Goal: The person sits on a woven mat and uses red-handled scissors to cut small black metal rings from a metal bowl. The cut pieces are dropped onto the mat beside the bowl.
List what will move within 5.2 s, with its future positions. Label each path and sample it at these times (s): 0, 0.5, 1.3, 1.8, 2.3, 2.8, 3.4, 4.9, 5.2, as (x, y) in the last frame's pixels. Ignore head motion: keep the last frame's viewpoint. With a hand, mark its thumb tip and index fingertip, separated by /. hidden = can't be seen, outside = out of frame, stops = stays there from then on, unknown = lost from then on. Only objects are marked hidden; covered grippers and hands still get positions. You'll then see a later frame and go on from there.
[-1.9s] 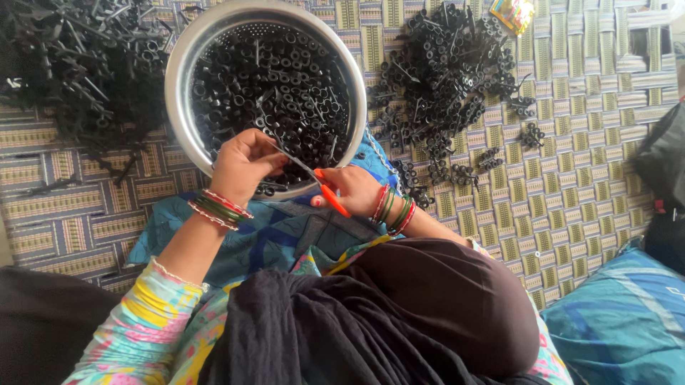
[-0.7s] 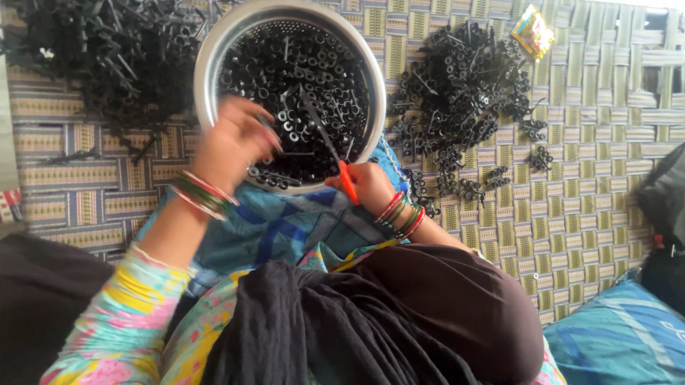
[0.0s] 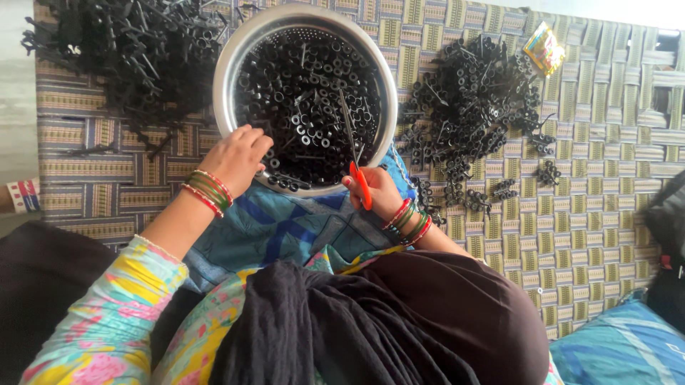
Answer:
red-handled scissors: (354, 164) (349, 164) (346, 173) (343, 177) (344, 174) (348, 165) (344, 177) (358, 148) (352, 154)
black ring strip: hidden (261, 129) (299, 138) (300, 146) (311, 158) (305, 136) (310, 145) hidden hidden
black ring strip: hidden hidden hidden hidden hidden hidden hidden (306, 167) (325, 161)
left hand: (267, 165)/(269, 142) (260, 143)/(259, 132) (318, 150)/(306, 132) (321, 155)/(309, 140) (325, 174)/(323, 160) (306, 144)/(308, 137) (321, 150)/(318, 142) (293, 175)/(295, 167) (329, 164)/(327, 162)
right hand: (346, 178)/(355, 193) (339, 182)/(348, 194) (336, 198)/(358, 187) (334, 198)/(357, 195) (335, 198)/(352, 189) (342, 182)/(346, 194) (336, 199)/(356, 197) (336, 178)/(336, 161) (330, 182)/(327, 176)

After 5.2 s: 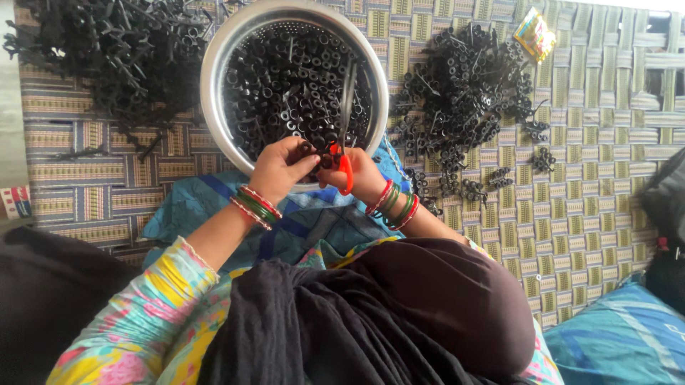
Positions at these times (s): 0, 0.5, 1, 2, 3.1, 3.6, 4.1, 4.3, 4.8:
red-handled scissors: (341, 147) (335, 162) (328, 170) (335, 169) (329, 173) (334, 169) (351, 156) (363, 152) (368, 148)
black ring strip: (315, 154) (279, 141) (287, 147) (287, 154) (302, 150) (302, 156) hidden hidden hidden
left hand: (319, 157)/(317, 156) (285, 136)/(285, 134) (309, 152)/(304, 138) (303, 164)/(306, 155) (309, 160)/(307, 148) (305, 169)/(306, 150) (342, 161)/(353, 118) (348, 137)/(357, 96) (354, 146)/(354, 109)
right hand: (321, 175)/(318, 170) (329, 185)/(342, 177) (322, 195)/(336, 176) (329, 188)/(345, 191) (325, 197)/(341, 191) (326, 191)/(346, 189) (341, 165)/(341, 176) (350, 164)/(352, 175) (353, 162)/(356, 175)

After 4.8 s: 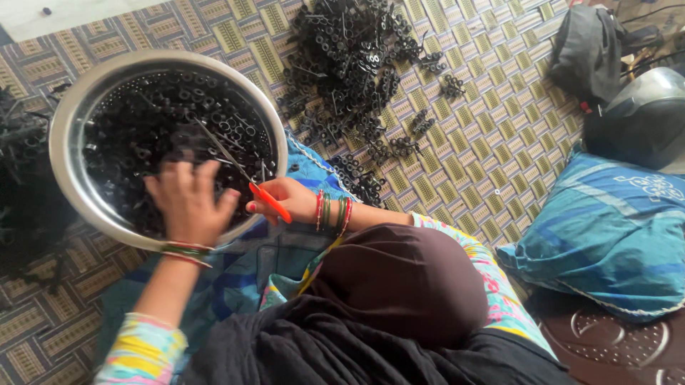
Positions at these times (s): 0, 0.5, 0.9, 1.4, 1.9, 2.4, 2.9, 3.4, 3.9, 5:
red-handled scissors: (252, 184) (255, 184) (253, 187) (258, 201) (200, 271) (227, 207) (243, 211) (233, 196) (239, 207) (260, 233)
black ring strip: hidden hidden hidden hidden hidden (227, 262) (233, 248) (211, 243) (170, 238) (195, 239)
left hand: (240, 186)/(216, 154) (203, 171)/(180, 149) (220, 192)/(208, 154) (199, 233)/(188, 198) (203, 245)/(192, 236) (231, 250)/(220, 247) (242, 246)/(238, 236) (216, 248)/(211, 242) (186, 227)/(184, 221) (225, 238)/(211, 220)
right hand: (241, 207)/(256, 213) (245, 207)/(255, 213) (242, 212)/(250, 217) (251, 241)/(256, 227) (240, 272)/(239, 258) (196, 247)/(205, 245) (224, 252)/(231, 239) (228, 236)/(226, 226) (230, 238)/(245, 239) (258, 259)/(283, 243)

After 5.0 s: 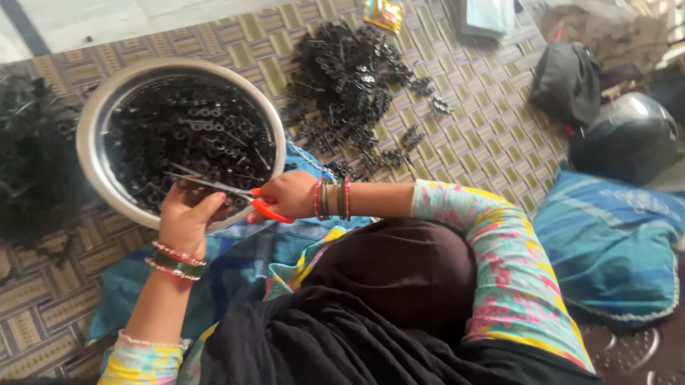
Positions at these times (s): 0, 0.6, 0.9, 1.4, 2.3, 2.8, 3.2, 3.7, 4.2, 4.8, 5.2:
red-handled scissors: (253, 196) (253, 193) (250, 190) (244, 201) (244, 194) (246, 182) (254, 181) (253, 170) (243, 193) stops
black ring strip: (196, 189) (207, 191) (183, 193) (179, 191) (192, 199) hidden hidden hidden hidden hidden hidden
black ring strip: hidden hidden hidden hidden hidden hidden hidden (163, 176) (158, 183) (185, 187) (187, 192)
left hand: (222, 192)/(210, 175) (232, 192)/(217, 172) (207, 189)/(205, 177) (187, 175)/(179, 172) (194, 185)/(189, 179) (217, 179)/(182, 170) (212, 192)/(184, 159) (183, 168)/(176, 157) (173, 173)/(159, 163) (213, 182)/(202, 169) (213, 196)/(206, 177)
right hand: (250, 216)/(274, 210) (251, 216)/(272, 206) (245, 210)/(270, 214) (242, 220)/(267, 214) (238, 207)/(261, 217) (233, 186)/(253, 209) (243, 189)/(268, 212) (241, 196)/(257, 198) (240, 221)/(264, 205) (239, 213)/(264, 204) (238, 211)/(262, 208)

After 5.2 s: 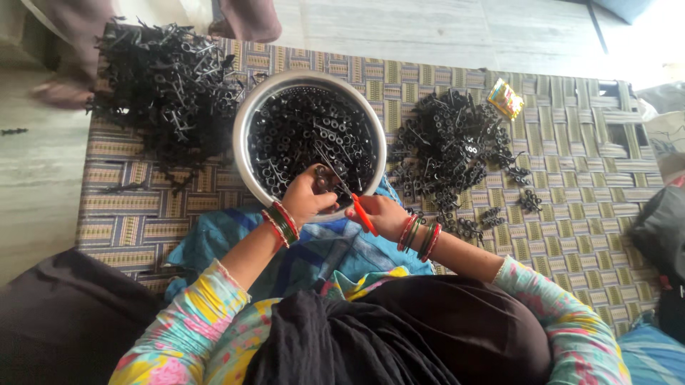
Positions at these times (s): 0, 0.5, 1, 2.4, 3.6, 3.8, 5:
black ring strip: (324, 180) (315, 168) (321, 175) hidden hidden hidden hidden
black ring strip: hidden hidden hidden hidden (305, 162) (309, 171) (315, 178)
left hand: (342, 191)/(342, 175) (327, 170)/(327, 158) (333, 171)/(328, 165) (300, 184)/(290, 158) (325, 165)/(320, 154) (331, 176)/(327, 162) (332, 186)/(336, 179)

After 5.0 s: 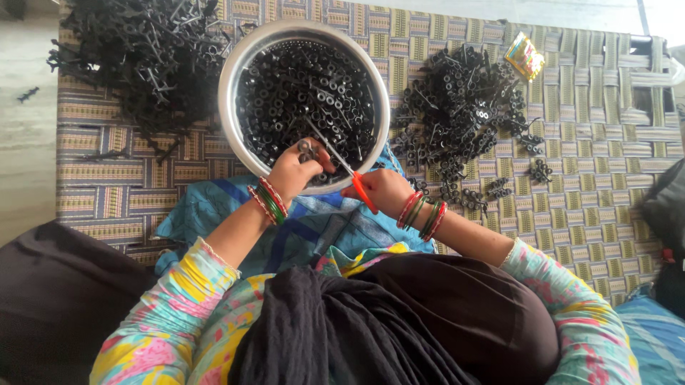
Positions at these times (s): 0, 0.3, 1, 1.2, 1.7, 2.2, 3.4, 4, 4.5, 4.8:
red-handled scissors: (353, 174) (356, 170) (346, 183) (345, 183) (346, 180) (349, 179) (357, 153) (346, 154) stops
black ring strip: (308, 151) (304, 136) (305, 146) (308, 151) (319, 157) (314, 166) hidden hidden hidden hidden
black ring strip: hidden hidden hidden hidden hidden hidden (274, 86) (297, 97) (302, 112) (307, 124)
left hand: (327, 161)/(332, 152) (314, 138)/(312, 129) (319, 143)/(313, 138) (327, 153)/(317, 146) (334, 159)/(329, 148) (328, 175)/(328, 151) (279, 86)/(279, 77) (314, 102)/(311, 94) (327, 121)/(321, 109) (330, 136)/(327, 119)
right hand: (345, 194)/(361, 200) (348, 179)/(354, 196) (339, 201)/(355, 203) (337, 202)/(352, 202) (342, 195)/(353, 205) (343, 197)/(354, 208) (345, 168)/(350, 183) (334, 174)/(354, 172) (335, 176)/(357, 175) (334, 179)/(356, 180)

